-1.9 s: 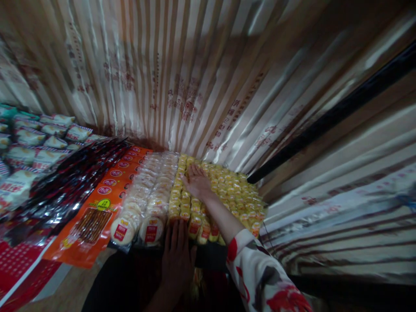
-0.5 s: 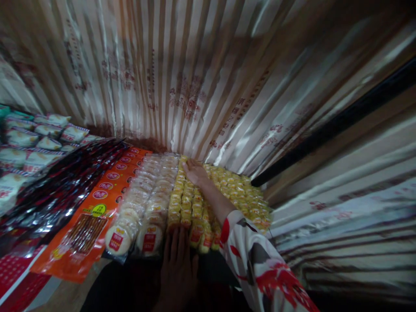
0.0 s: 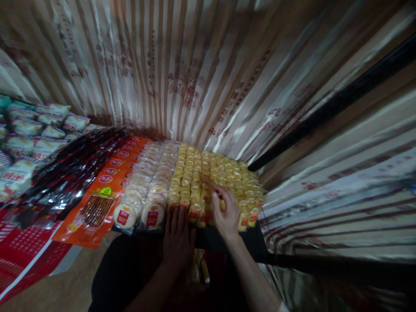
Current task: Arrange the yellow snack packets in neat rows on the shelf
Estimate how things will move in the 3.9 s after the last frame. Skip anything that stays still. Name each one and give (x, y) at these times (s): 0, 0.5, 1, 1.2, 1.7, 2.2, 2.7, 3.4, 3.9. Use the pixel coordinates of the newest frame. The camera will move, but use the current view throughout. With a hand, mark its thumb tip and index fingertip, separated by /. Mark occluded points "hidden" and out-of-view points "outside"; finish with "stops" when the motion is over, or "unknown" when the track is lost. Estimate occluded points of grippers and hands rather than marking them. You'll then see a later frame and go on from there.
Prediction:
left hand: (193, 229)/(188, 210) (184, 232)/(187, 212) (187, 230)/(186, 212) (185, 230)/(186, 213) (192, 237)/(195, 220) (196, 234)/(200, 216) (199, 233)/(198, 216) (198, 231)/(199, 212) (198, 231)/(200, 213)
right hand: (216, 195)/(211, 184) (190, 233)/(185, 215) (191, 225)/(187, 210) (192, 223)/(186, 211) (194, 223)/(188, 211) (210, 220)/(201, 209) (195, 198)/(192, 189) (189, 184)/(194, 176) (188, 173)/(194, 167)

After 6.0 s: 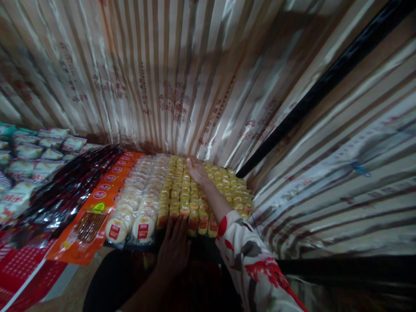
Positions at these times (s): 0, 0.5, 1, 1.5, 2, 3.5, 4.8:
left hand: (190, 240)/(190, 221) (186, 242)/(186, 224) (184, 243)/(187, 224) (191, 248)/(195, 234) (196, 245)/(197, 226) (196, 242)/(196, 223) (196, 240)/(198, 222)
right hand: (188, 159)/(187, 159) (208, 249)/(202, 236) (190, 249)/(187, 228) (196, 238)/(196, 219) (207, 229)/(200, 214) (191, 188)/(191, 186) (185, 173)/(190, 171)

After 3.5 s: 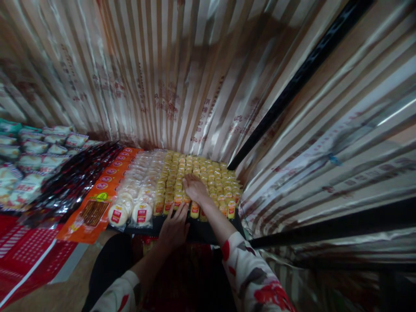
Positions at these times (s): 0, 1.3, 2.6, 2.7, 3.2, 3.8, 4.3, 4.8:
left hand: (189, 223)/(189, 208) (189, 222)/(191, 207) (187, 225)/(190, 210) (187, 226)/(189, 211) (195, 230)/(201, 220) (196, 227)/(197, 212) (196, 226)/(196, 212) (198, 225)/(197, 208)
right hand: (184, 178)/(185, 177) (180, 165)/(184, 164) (195, 225)/(190, 208) (196, 223)/(190, 208) (195, 211)/(193, 202) (190, 201)/(193, 192) (188, 189)/(193, 181) (188, 179)/(193, 174)

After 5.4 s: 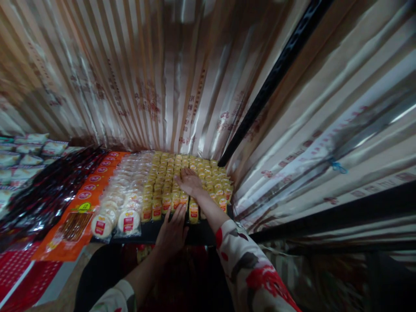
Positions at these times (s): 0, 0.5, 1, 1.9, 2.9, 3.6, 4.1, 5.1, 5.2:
left hand: (185, 227)/(187, 211) (187, 227)/(187, 210) (187, 227)/(189, 209) (187, 228)/(188, 211) (194, 234)/(200, 222) (196, 230)/(197, 217) (196, 231)/(197, 218) (197, 230)/(197, 213) (197, 230)/(197, 213)
right hand: (176, 176)/(182, 169) (176, 170)/(184, 164) (176, 166)/(182, 161) (206, 200)/(201, 194) (202, 227)/(200, 212) (203, 224)/(201, 209) (194, 200)/(192, 194) (191, 183)/(194, 176) (188, 184)/(192, 178)

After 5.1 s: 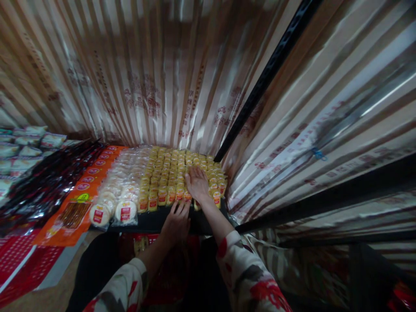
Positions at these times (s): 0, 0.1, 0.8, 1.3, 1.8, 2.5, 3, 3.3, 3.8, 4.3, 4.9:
left hand: (191, 220)/(192, 205) (191, 220)/(192, 205) (190, 219)/(193, 205) (190, 219)/(193, 205) (192, 219)/(193, 205) (193, 219)/(193, 205) (191, 221)/(193, 206) (190, 220)/(192, 207) (190, 220)/(192, 207) (191, 221)/(193, 210) (199, 219)/(202, 207)
right hand: (187, 176)/(190, 170) (184, 177)/(188, 171) (184, 169)/(188, 165) (181, 167)/(187, 163) (183, 162)/(186, 161) (184, 154)/(185, 156) (203, 195)/(201, 186) (198, 217)/(195, 204) (195, 215)/(193, 201) (197, 215)/(199, 199) (204, 215)/(204, 202)

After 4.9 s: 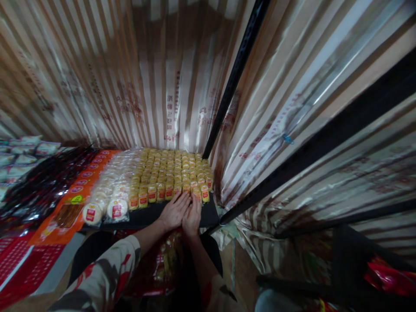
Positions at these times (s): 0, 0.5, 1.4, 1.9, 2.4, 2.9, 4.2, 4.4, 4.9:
right hand: (191, 206)/(192, 195) (190, 195)/(188, 185) (180, 168)/(183, 164) (178, 167)/(182, 162) (178, 159)/(183, 155) (177, 156)/(183, 153) (197, 211)/(194, 198) (195, 209)/(192, 196) (195, 206)/(191, 194)

